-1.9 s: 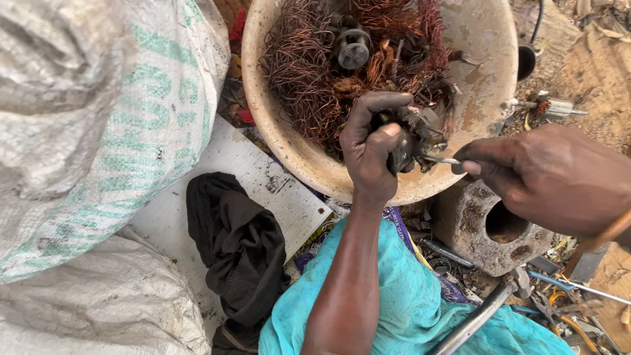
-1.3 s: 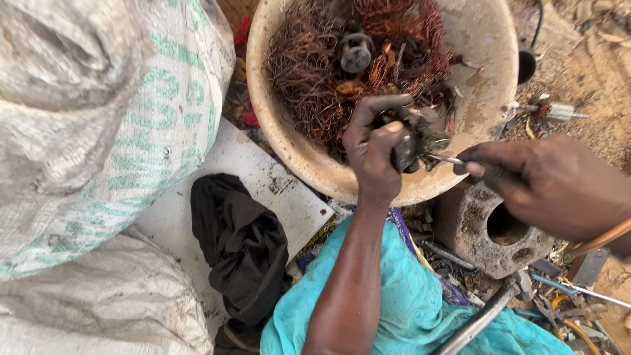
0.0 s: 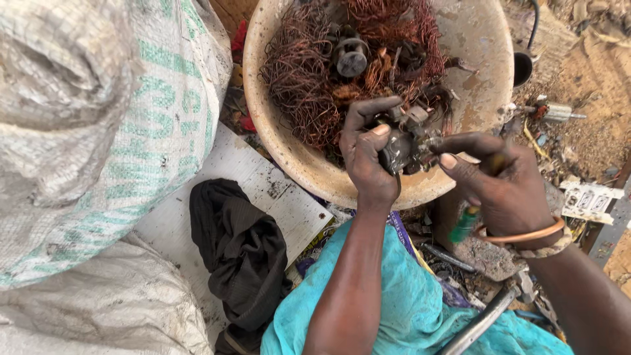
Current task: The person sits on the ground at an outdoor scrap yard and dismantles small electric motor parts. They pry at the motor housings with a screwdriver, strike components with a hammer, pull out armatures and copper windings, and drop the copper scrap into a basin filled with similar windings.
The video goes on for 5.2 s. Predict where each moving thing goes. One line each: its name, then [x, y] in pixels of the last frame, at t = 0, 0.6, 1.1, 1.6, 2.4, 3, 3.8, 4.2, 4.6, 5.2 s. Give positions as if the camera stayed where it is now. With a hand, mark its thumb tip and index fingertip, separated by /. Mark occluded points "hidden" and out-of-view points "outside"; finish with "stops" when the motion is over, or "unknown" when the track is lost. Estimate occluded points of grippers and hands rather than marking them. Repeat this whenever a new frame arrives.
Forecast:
small dark motor stator: [405, 143] [406, 143] [395, 135] [410, 145] [406, 143] [403, 137] [395, 142] [391, 146] [398, 145] [402, 148]
green-handled screwdriver: [473, 205] [468, 203] [469, 147] [450, 162] [521, 180] [534, 188] [427, 167] [459, 214] [464, 195] [476, 193]
left hand: [382, 136]/[393, 106] [381, 134]/[395, 106] [372, 130]/[380, 103] [396, 135]/[409, 116] [388, 136]/[398, 109] [383, 131]/[390, 102] [365, 144]/[375, 112] [360, 141]/[373, 109] [369, 141]/[381, 108] [374, 139]/[391, 109]
right hand: [445, 166]/[441, 150] [441, 162]/[439, 155] [473, 161]/[461, 157] [494, 179]/[468, 156] [481, 188]/[464, 156] [476, 178]/[454, 150] [426, 176]/[425, 169] [435, 172]/[435, 140] [428, 162]/[432, 151] [435, 170]/[440, 165]

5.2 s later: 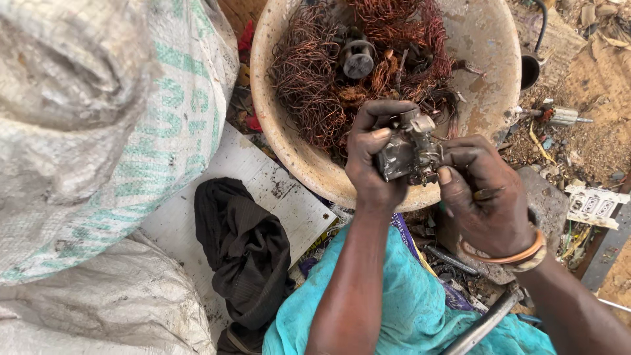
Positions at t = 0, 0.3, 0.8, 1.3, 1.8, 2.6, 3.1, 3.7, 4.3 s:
small dark motor stator: [408, 150] [418, 154] [407, 140] [402, 136] [405, 146] [419, 160] [415, 153] [422, 151] [407, 142]
green-handled screwdriver: [481, 196] [477, 224] [465, 219] [526, 172] [472, 150] [464, 185] [453, 175] [460, 172] [533, 246]
left hand: [380, 140]/[398, 110] [393, 140]/[420, 119] [375, 135]/[384, 105] [377, 129]/[379, 106] [384, 131]/[399, 111] [409, 149]/[427, 133] [397, 137]/[415, 124] [398, 140]/[419, 119] [386, 138]/[394, 108]
right hand: [440, 172]/[445, 167] [442, 183]/[456, 174] [439, 188]/[451, 183] [485, 141]/[497, 136] [480, 183]/[477, 137] [528, 198]/[476, 173] [505, 216]/[475, 170] [517, 212]/[481, 165] [463, 182]/[460, 162]

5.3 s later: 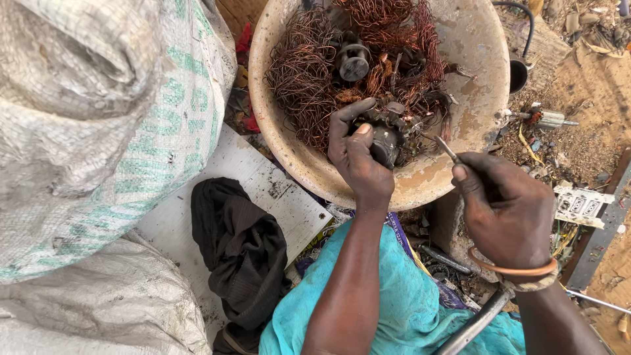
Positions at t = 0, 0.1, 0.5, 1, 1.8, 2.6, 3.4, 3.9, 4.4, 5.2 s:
small dark motor stator: [386, 136] [387, 135] [405, 149] [408, 156] [401, 145] [397, 145] [388, 144] stops
green-handled screwdriver: [454, 158] [524, 225] [451, 173] [445, 180] [536, 196] [549, 186] [527, 229] [536, 204] [534, 182] [501, 191]
left hand: [366, 133]/[370, 107] [368, 133]/[371, 106] [381, 143]/[403, 120] [387, 146]/[409, 127] [377, 134]/[391, 114] [370, 144]/[382, 113] [366, 145]/[369, 117] [360, 142]/[370, 114] [368, 136]/[378, 112] [364, 137]/[371, 111]
right hand: [459, 170]/[462, 157] [457, 174]/[455, 162] [489, 190]/[465, 170] [488, 229]/[459, 169] [481, 193]/[460, 163] [474, 180]/[465, 167] [440, 173]/[441, 159] [436, 175]/[425, 155] [452, 181]/[443, 167] [417, 170]/[424, 175]

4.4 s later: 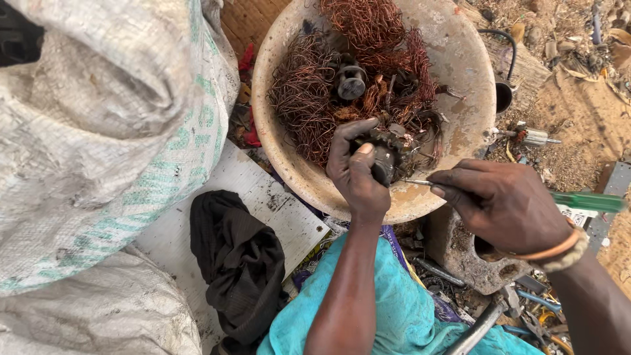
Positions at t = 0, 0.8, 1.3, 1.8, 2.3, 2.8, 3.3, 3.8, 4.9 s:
small dark motor stator: [387, 155] [385, 154] [378, 151] [372, 133] [421, 164] [474, 272] [478, 262] stops
green-handled screwdriver: [523, 195] [492, 204] [525, 201] [545, 255] outside stops
black cloth: [239, 262] [239, 262] [239, 262] [239, 262] [239, 262] [239, 262] [239, 262] [239, 262] [285, 313]
left hand: [365, 151]/[374, 128] [361, 152]/[368, 127] [348, 143]/[360, 123] [339, 114]/[351, 98] [408, 135]/[418, 122] [485, 269]/[484, 225] [481, 271]/[491, 235] [350, 242]/[330, 206] outside/[283, 339]
right hand: [445, 194]/[436, 181] [412, 183]/[419, 189] [444, 176]/[454, 170] [499, 207]/[500, 190] [532, 318]/[532, 284] [548, 342]/[543, 311] [532, 323]/[526, 293] [531, 313]/[576, 286] outside

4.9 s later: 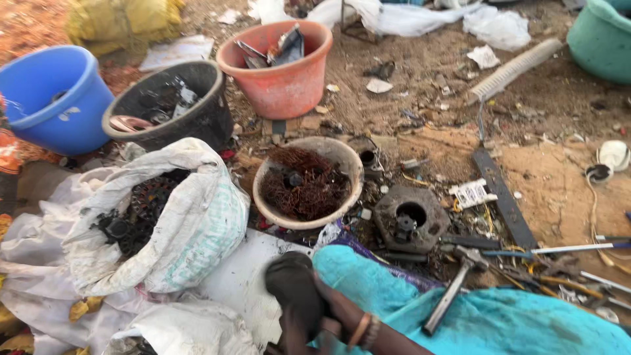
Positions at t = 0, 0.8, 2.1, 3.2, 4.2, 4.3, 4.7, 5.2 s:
black cloth: [294, 291] [200, 299] [273, 339] [273, 339] [273, 339] [273, 339] [273, 339] [269, 333]
left hand: [314, 300]/[288, 289] [203, 291]/[188, 281] [397, 229]/[394, 214] [425, 242]/[410, 202] [415, 238]/[388, 202] [389, 217]/[368, 198] [289, 296]/[267, 269] [255, 319]/[250, 308]
right hand: [312, 271]/[295, 264] outside/[309, 349] [428, 260]/[432, 250] [390, 198]/[400, 184] [472, 253]/[472, 251] [476, 254]/[473, 256] [479, 258]/[476, 252] [402, 241]/[370, 238]

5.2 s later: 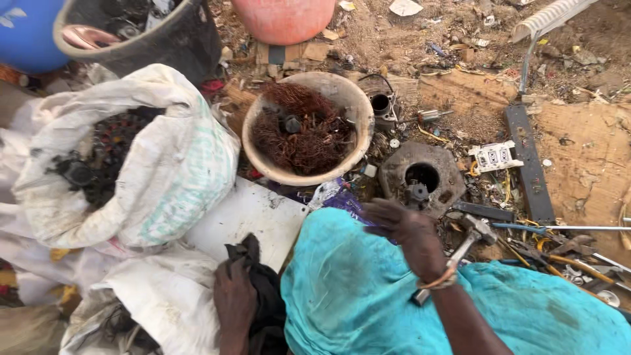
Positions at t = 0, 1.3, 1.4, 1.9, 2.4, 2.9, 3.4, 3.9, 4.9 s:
black cloth: [258, 286] [249, 256] stops
flat steel chisel bar: [484, 211] [484, 211] [484, 211] [482, 211] [491, 219] [526, 202] [480, 168] [535, 196] [534, 251]
left hand: [244, 270]/[240, 259] [391, 194]/[385, 187] [400, 186]/[395, 176] [416, 225]/[415, 186] [416, 231]/[417, 187] [418, 191]/[410, 173] [418, 195]/[411, 180] [426, 193]/[419, 188] [40, 139]/[23, 155]
right hand: [412, 214]/[374, 204] [476, 263]/[449, 253] [484, 249]/[462, 241] [505, 214]/[501, 191] [511, 214]/[508, 207] [495, 197]/[503, 199] [475, 164]/[480, 156] [514, 192]/[532, 190] [511, 217]/[506, 215]

